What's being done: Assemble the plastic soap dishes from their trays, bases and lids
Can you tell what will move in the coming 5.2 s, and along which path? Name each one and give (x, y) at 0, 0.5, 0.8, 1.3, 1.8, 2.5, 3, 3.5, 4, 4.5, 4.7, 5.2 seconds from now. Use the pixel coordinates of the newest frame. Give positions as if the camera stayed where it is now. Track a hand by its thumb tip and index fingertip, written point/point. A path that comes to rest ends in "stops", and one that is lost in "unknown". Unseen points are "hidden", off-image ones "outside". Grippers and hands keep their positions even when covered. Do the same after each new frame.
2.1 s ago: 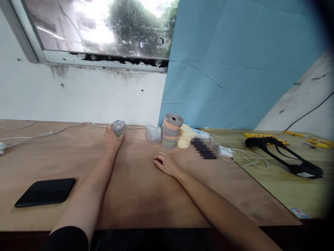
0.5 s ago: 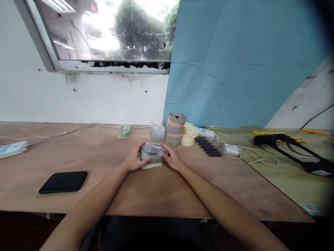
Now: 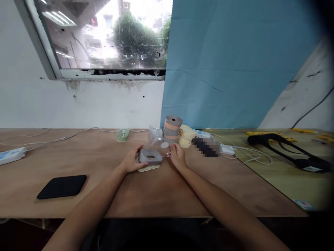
gray soap dish base: (150, 157) (150, 157) (150, 156) (150, 156) (145, 148) (137, 141) (138, 142) (138, 142) (139, 143) (140, 143) (141, 143) (141, 155)
clear plastic lid: (163, 146) (151, 127) (156, 125) (155, 128) stops
cream soap dish tray: (149, 168) (149, 168) (149, 168) (149, 168) (149, 168) (148, 152) (205, 114) (189, 127) stops
left hand: (147, 165)/(144, 146) (147, 164)/(145, 149) (147, 163)/(145, 149) (147, 163)/(146, 149) (142, 152)/(138, 145) (130, 142)/(129, 143) (130, 142)/(129, 143) (131, 142)/(130, 143) (131, 142)/(131, 143) (132, 143)/(131, 144) (133, 144)/(132, 144) (131, 144)/(136, 152)
right hand: (172, 145)/(169, 147) (160, 125)/(157, 129) (158, 125)/(158, 129) (158, 127)/(159, 127) (161, 148)/(160, 145) (156, 153)/(156, 154) (215, 119)/(209, 121) (196, 128)/(195, 128) (194, 130)/(195, 132) (189, 134)/(188, 132) (170, 145)/(167, 142) (152, 165)/(148, 158)

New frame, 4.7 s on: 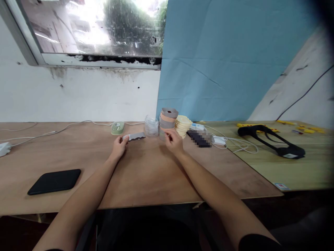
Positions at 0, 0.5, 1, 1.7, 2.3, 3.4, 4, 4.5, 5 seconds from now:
gray soap dish base: (136, 136) (137, 148) (164, 105) (170, 110) stops
green soap dish base: (117, 128) (117, 128) (117, 128) (117, 128) (117, 128) (143, 146) (144, 148) stops
clear plastic lid: (118, 126) (118, 126) (118, 126) (118, 126) (118, 126) (143, 143) (144, 144) (148, 138) (142, 106)
left hand: (129, 137)/(128, 138) (126, 137)/(132, 145) (125, 136)/(132, 144) (127, 136)/(132, 144) (131, 134)/(128, 131) (145, 151)/(144, 140) (142, 151)/(139, 140) (139, 145)/(140, 137) (136, 113)/(133, 108)
right hand: (166, 137)/(163, 135) (148, 158)/(143, 150) (165, 120)/(169, 117) (169, 112)/(176, 106) (145, 156)/(144, 156) (145, 154)/(147, 140) (148, 151)/(149, 139) (153, 145)/(155, 134) (153, 144)/(154, 133)

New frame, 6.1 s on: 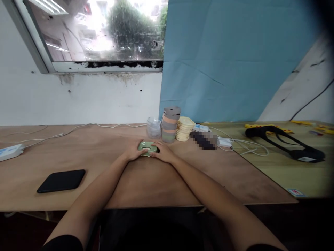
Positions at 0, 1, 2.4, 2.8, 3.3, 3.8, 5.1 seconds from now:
green soap dish base: (148, 148) (138, 134) (137, 134) (137, 133) (141, 135) (153, 142) (154, 143)
cream soap dish tray: hidden (145, 150) (186, 120) stops
left hand: (146, 149)/(143, 140) (134, 134)/(137, 136) (132, 134)/(136, 135) (131, 134)/(137, 136) (142, 139)/(137, 135) (151, 154)/(144, 135) (152, 154)/(144, 143)
right hand: (150, 153)/(150, 144) (149, 159)/(149, 145) (193, 118)/(194, 124) (199, 114)/(200, 119) (168, 142)/(169, 135) (161, 149)/(161, 143) (165, 143)/(164, 141)

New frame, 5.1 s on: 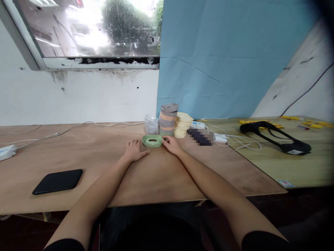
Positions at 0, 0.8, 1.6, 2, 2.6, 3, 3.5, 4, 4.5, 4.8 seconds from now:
cream soap dish tray: (184, 116) (184, 116) (184, 116) (183, 117) (194, 108) (178, 113) (149, 148) (150, 159) stops
left hand: (150, 152)/(142, 141) (149, 151)/(142, 143) (148, 151)/(143, 143) (149, 151)/(143, 142) (148, 151)/(142, 141) (142, 140)/(134, 129) (142, 145)/(144, 141) (147, 154)/(149, 150) (145, 150)/(145, 153) (144, 155)/(144, 155)
right hand: (163, 141)/(162, 138) (160, 146)/(160, 140) (190, 124)/(191, 121) (185, 122)/(187, 117) (196, 115)/(198, 113) (188, 125)/(188, 121) (158, 142)/(161, 147) (155, 150)/(163, 156) (155, 151)/(162, 157) (155, 153)/(160, 154)

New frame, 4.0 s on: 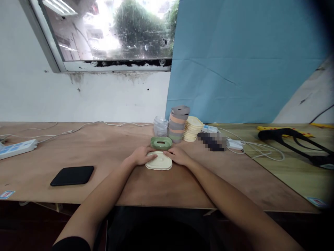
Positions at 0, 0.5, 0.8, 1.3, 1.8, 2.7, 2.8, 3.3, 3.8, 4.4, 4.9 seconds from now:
gray soap dish base: (181, 110) (181, 110) (181, 110) (181, 110) (181, 110) (181, 110) (181, 110) (178, 112) (170, 110) (158, 146) (160, 152)
left hand: (155, 156)/(157, 152) (153, 151)/(153, 155) (152, 157)/(152, 157) (150, 153)/(150, 157) (145, 161)/(150, 158) (151, 157)/(148, 157) (151, 157)/(148, 157) (151, 157)/(147, 157) (152, 153)/(149, 152) (150, 142)/(149, 139) (148, 148)/(154, 145)
right hand: (164, 153)/(171, 159) (163, 154)/(171, 160) (163, 155)/(169, 157) (163, 156)/(166, 157) (163, 155)/(166, 156) (164, 154)/(168, 155) (167, 143)/(170, 145) (180, 115)/(181, 107) (179, 122)/(179, 120) (171, 142)/(170, 144) (169, 143)/(172, 153)

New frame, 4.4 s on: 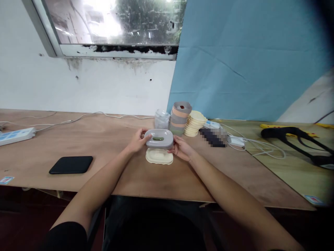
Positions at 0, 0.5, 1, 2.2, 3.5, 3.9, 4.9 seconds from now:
gray soap dish base: (159, 139) (160, 145) (160, 150) (159, 154) stops
clear plastic lid: (162, 114) (162, 114) (162, 114) (162, 114) (159, 116) (159, 132) (159, 150)
left hand: (151, 135)/(149, 132) (148, 140)/(154, 138) (150, 145)/(156, 140) (151, 154)/(157, 146) (150, 137)/(149, 132) (149, 133)/(145, 123) (153, 148)/(154, 145)
right hand: (171, 136)/(170, 138) (169, 137)/(173, 146) (169, 141)/(173, 149) (168, 149)/(175, 152) (165, 122)/(168, 121) (172, 131)/(172, 134) (167, 145)/(174, 152)

